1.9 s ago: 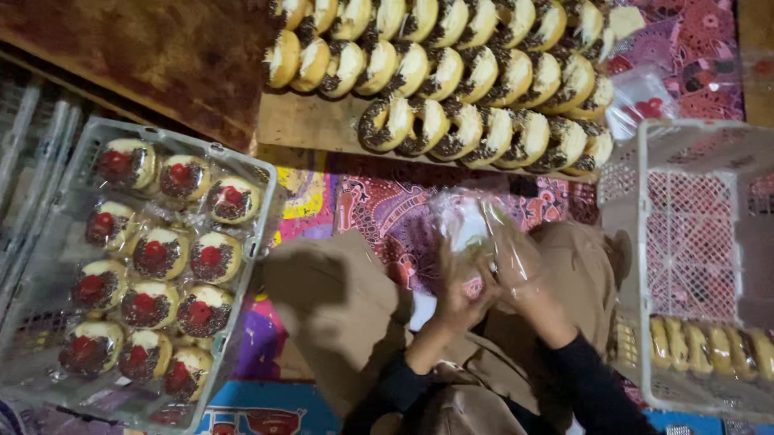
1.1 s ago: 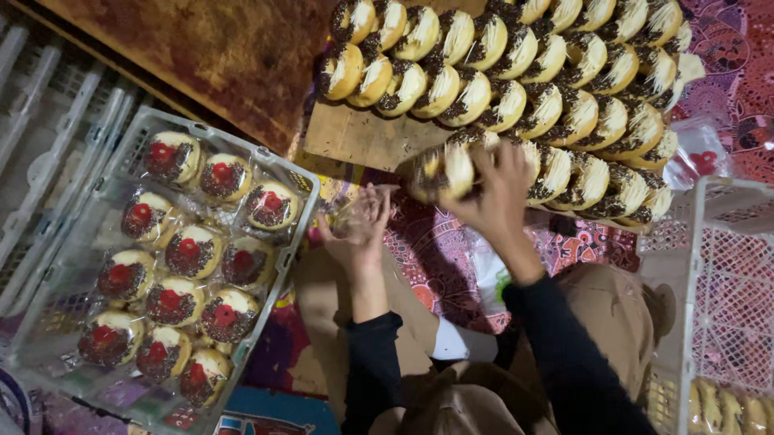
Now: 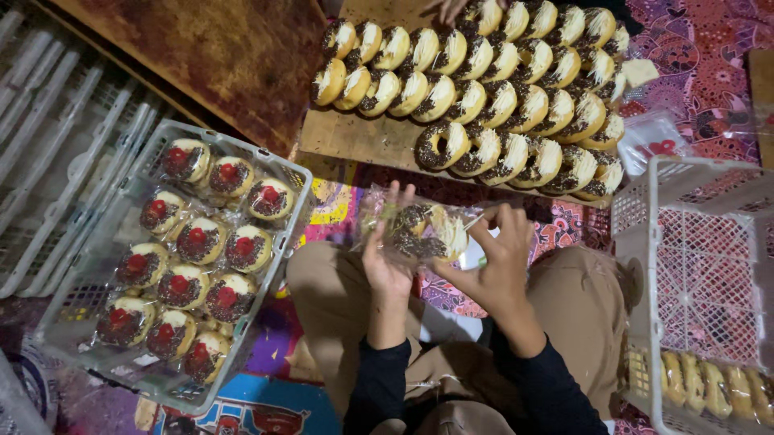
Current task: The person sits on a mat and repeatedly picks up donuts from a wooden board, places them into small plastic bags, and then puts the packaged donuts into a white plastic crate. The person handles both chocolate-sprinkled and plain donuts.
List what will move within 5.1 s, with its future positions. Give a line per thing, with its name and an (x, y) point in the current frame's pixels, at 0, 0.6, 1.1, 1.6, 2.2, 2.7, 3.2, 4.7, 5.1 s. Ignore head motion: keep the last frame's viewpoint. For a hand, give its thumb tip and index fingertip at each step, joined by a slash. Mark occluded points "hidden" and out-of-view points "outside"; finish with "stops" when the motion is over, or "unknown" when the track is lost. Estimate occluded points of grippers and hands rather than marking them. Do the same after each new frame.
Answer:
chocolate and cheese donut: (429, 233) (422, 230) (461, 314) (423, 303) (427, 328) (413, 297) (387, 289) (359, 253) (349, 274)
clear plastic bag with green logo: (399, 225) (420, 230) (461, 309) (423, 300) (427, 326) (413, 294) (387, 287) (359, 253) (349, 274)
left hand: (379, 224)/(374, 189) (405, 230)/(422, 214) (443, 282)/(441, 290) (405, 290)/(408, 292) (411, 319)/(405, 318) (396, 286)/(397, 277) (359, 273)/(363, 259) (327, 248)/(331, 251) (316, 282)/(309, 280)
right hand: (431, 261)/(467, 234) (448, 263)/(439, 260) (440, 269)/(444, 253) (506, 223)/(499, 213) (438, 314)/(429, 294) (450, 290)/(452, 274) (498, 262)/(507, 225) (391, 234)/(389, 240) (406, 272)/(409, 276)

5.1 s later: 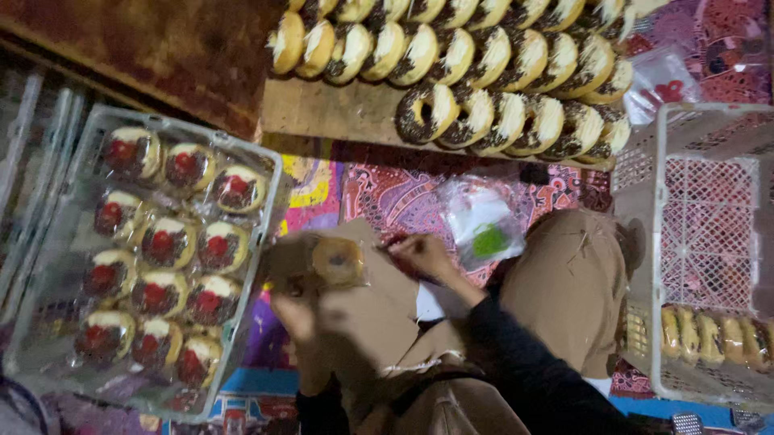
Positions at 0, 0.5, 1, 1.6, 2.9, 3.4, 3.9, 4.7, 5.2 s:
chocolate and cheese donut: (337, 260) (401, 203) stops
chocolate and cheese donut: (426, 114) (426, 114) (426, 114) (425, 112) (433, 244) (483, 345) (476, 340) (434, 273) (396, 308)
clear plastic bag with green logo: (337, 260) (401, 203) stops
clear plastic bag with green logo: hidden (473, 240) (525, 227) (335, 202) (433, 243) (484, 343) (477, 339) (434, 274) (396, 303)
left hand: (303, 271)/(295, 269) (421, 219)/(405, 200) (521, 270)/(530, 259) (334, 198)/(334, 193) (404, 232)/(383, 211) (454, 303)/(465, 294) (443, 307)/(438, 308) (462, 352)/(438, 313) (351, 265)/(356, 275)
right hand: (398, 252)/(402, 256) (477, 224)/(475, 221) (508, 247)/(511, 209) (431, 147)/(456, 87) (447, 269)/(442, 258) (471, 301)/(461, 280) (474, 314)/(453, 286) (434, 278)/(435, 244) (419, 245)/(416, 255)

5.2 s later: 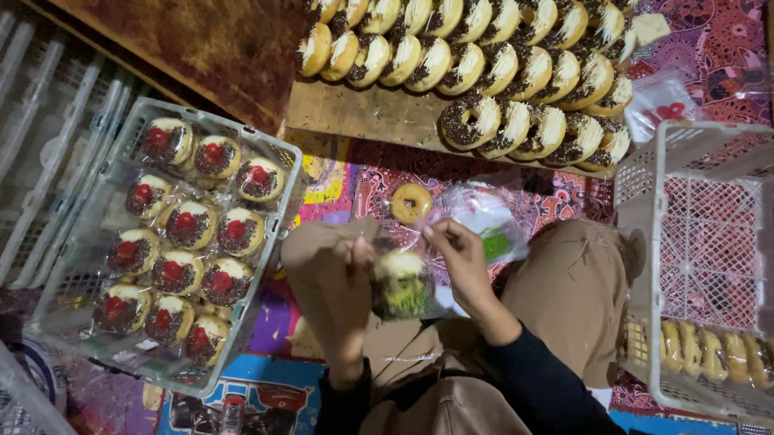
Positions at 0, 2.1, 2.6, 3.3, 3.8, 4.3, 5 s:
chocolate and cheese donut: (402, 283) (346, 269) (405, 208) (414, 197) stops
chocolate and cheese donut: (469, 122) (469, 122) (469, 122) (469, 122) (469, 122) (477, 124) (441, 208)
clear plastic bag with green logo: (402, 278) (346, 269) (405, 208) (414, 197) stops
clear plastic bag with green logo: hidden hidden hidden (478, 243) (484, 226) (368, 199) (400, 204)
left hand: (362, 244)/(366, 255) (321, 273)/(318, 279) (384, 212)/(381, 216) (466, 225)/(455, 198) (459, 225)/(465, 202) (337, 196)/(355, 183) (380, 210)/(387, 172)
right hand: (427, 233)/(424, 243) (462, 238)/(463, 233) (481, 227)/(473, 213) (492, 253)/(487, 245) (471, 257)/(473, 220) (481, 157)/(502, 100) (435, 235)/(458, 195)

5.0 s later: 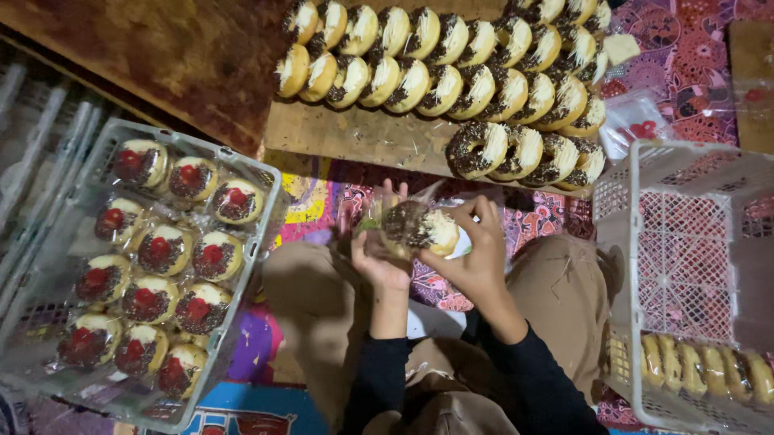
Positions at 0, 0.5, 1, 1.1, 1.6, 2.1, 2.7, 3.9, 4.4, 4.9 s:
chocolate and cheese donut: (421, 230) (396, 238) (392, 245) (398, 239) (419, 247) (460, 346) (434, 349) (389, 316) (345, 281) (377, 242)
clear plastic bag with green logo: (381, 224) (374, 239) (384, 252) (392, 246) (416, 251) (463, 351) (435, 352) (387, 319) (344, 281) (378, 241)
left hand: (361, 231)/(367, 191) (365, 259)/(369, 183) (378, 251)/(397, 188) (367, 243)/(393, 193) (398, 250)/(383, 218) (438, 313)/(434, 317) (417, 333)/(413, 331) (355, 280)/(359, 285) (320, 290)/(317, 294) (350, 253)/(345, 253)
right hand: (417, 256)/(439, 214) (409, 270)/(424, 220) (406, 293)/(431, 233) (403, 289)/(431, 227) (448, 297)/(435, 294) (453, 310)/(444, 291) (457, 323)/(443, 306) (411, 284)/(398, 289) (375, 271)/(376, 283) (457, 246)/(453, 239)

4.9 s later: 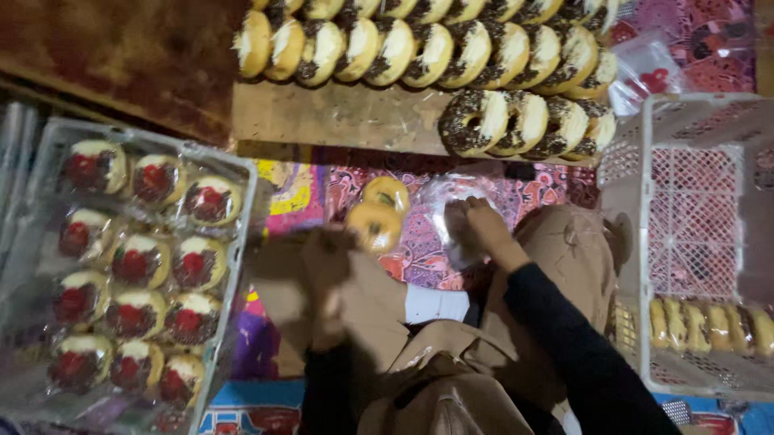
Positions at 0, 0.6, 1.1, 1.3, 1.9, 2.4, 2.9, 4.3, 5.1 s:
chocolate and cheese donut: (373, 226) (384, 196) stops
chocolate and cheese donut: (473, 122) (473, 122) (473, 122) (473, 122) (431, 226) (415, 221) (456, 315) (424, 341) (373, 288)
clear plastic bag with green logo: (373, 226) (384, 196) stops
clear plastic bag with green logo: (462, 230) (474, 236) (434, 234) (368, 213) (372, 211) (407, 215) (451, 305) (423, 333) (374, 283)
left hand: (345, 238)/(339, 238) (466, 247)/(457, 240) (405, 204)/(415, 185) (348, 205)/(358, 194) (349, 196)/(361, 183) (397, 218)/(423, 180) (426, 258)/(427, 256) (411, 303)/(407, 291) (384, 325)/(351, 287)
right hand: (457, 224)/(453, 216) (482, 266)/(473, 252) (431, 284)/(421, 239) (469, 185)/(493, 116) (439, 261)/(461, 210) (433, 256)/(452, 201) (451, 279)/(454, 268) (434, 324)/(424, 304) (402, 311)/(414, 261)

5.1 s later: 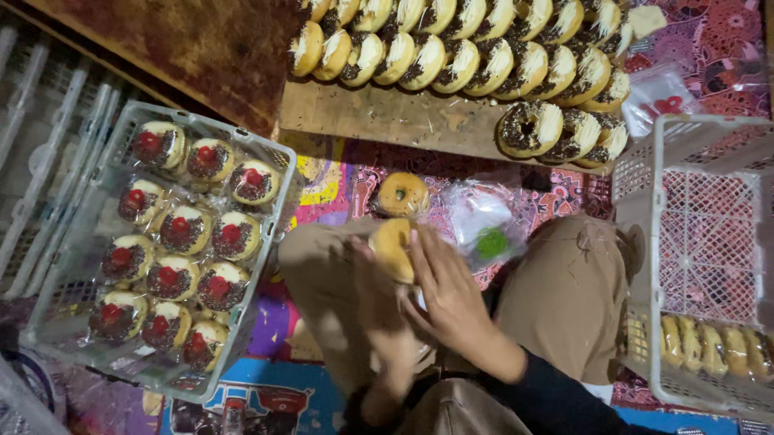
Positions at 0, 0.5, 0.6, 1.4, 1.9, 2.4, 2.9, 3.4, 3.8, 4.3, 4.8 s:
chocolate and cheese donut: hidden hidden hidden hidden hidden (554, 225) outside (746, 291) (706, 277) stops
chocolate and cheese donut: (403, 195) (403, 195) (403, 195) (403, 195) (462, 211) (549, 236) (765, 307) (723, 287) (689, 270) stops
chocolate and cheese donut: (393, 249) (398, 299) (387, 291) (374, 251) (410, 207) (519, 253) (731, 305) (662, 285) (671, 269) stops
clear plastic bag with green logo: hidden hidden hidden hidden hidden (554, 225) outside (746, 291) (706, 277) stops
clear plastic bag with green logo: (403, 195) (403, 195) (403, 195) (403, 195) (462, 211) (549, 236) (765, 307) (723, 287) (689, 270) stops
clear plastic bag with green logo: (393, 249) (398, 299) (387, 291) (374, 251) (410, 206) (520, 253) (732, 305) (662, 285) (671, 269) stops
clear plastic bag with green logo: (483, 225) (483, 225) (483, 225) (483, 225) (483, 225) (483, 225) (483, 225) (483, 225) (483, 225) (480, 226) (503, 225)
left hand: (399, 288)/(372, 254) (373, 253)/(373, 255) (363, 241)/(362, 247) (344, 258)/(341, 260) (402, 190)/(406, 188) (492, 268)/(498, 245) (560, 260)/(561, 235) (393, 248)/(414, 241) (382, 263)/(391, 252) (426, 255)/(417, 237) (504, 256)/(498, 218)
right hand: (414, 285)/(429, 238) (423, 254)/(407, 263) (416, 241)/(406, 244) (414, 248)/(414, 246) (416, 205)/(417, 204) (505, 269)/(564, 219) (684, 309)/(749, 285) (640, 295)/(670, 273) (552, 230)/(551, 219) (483, 229)/(483, 226) (507, 247)/(512, 211)

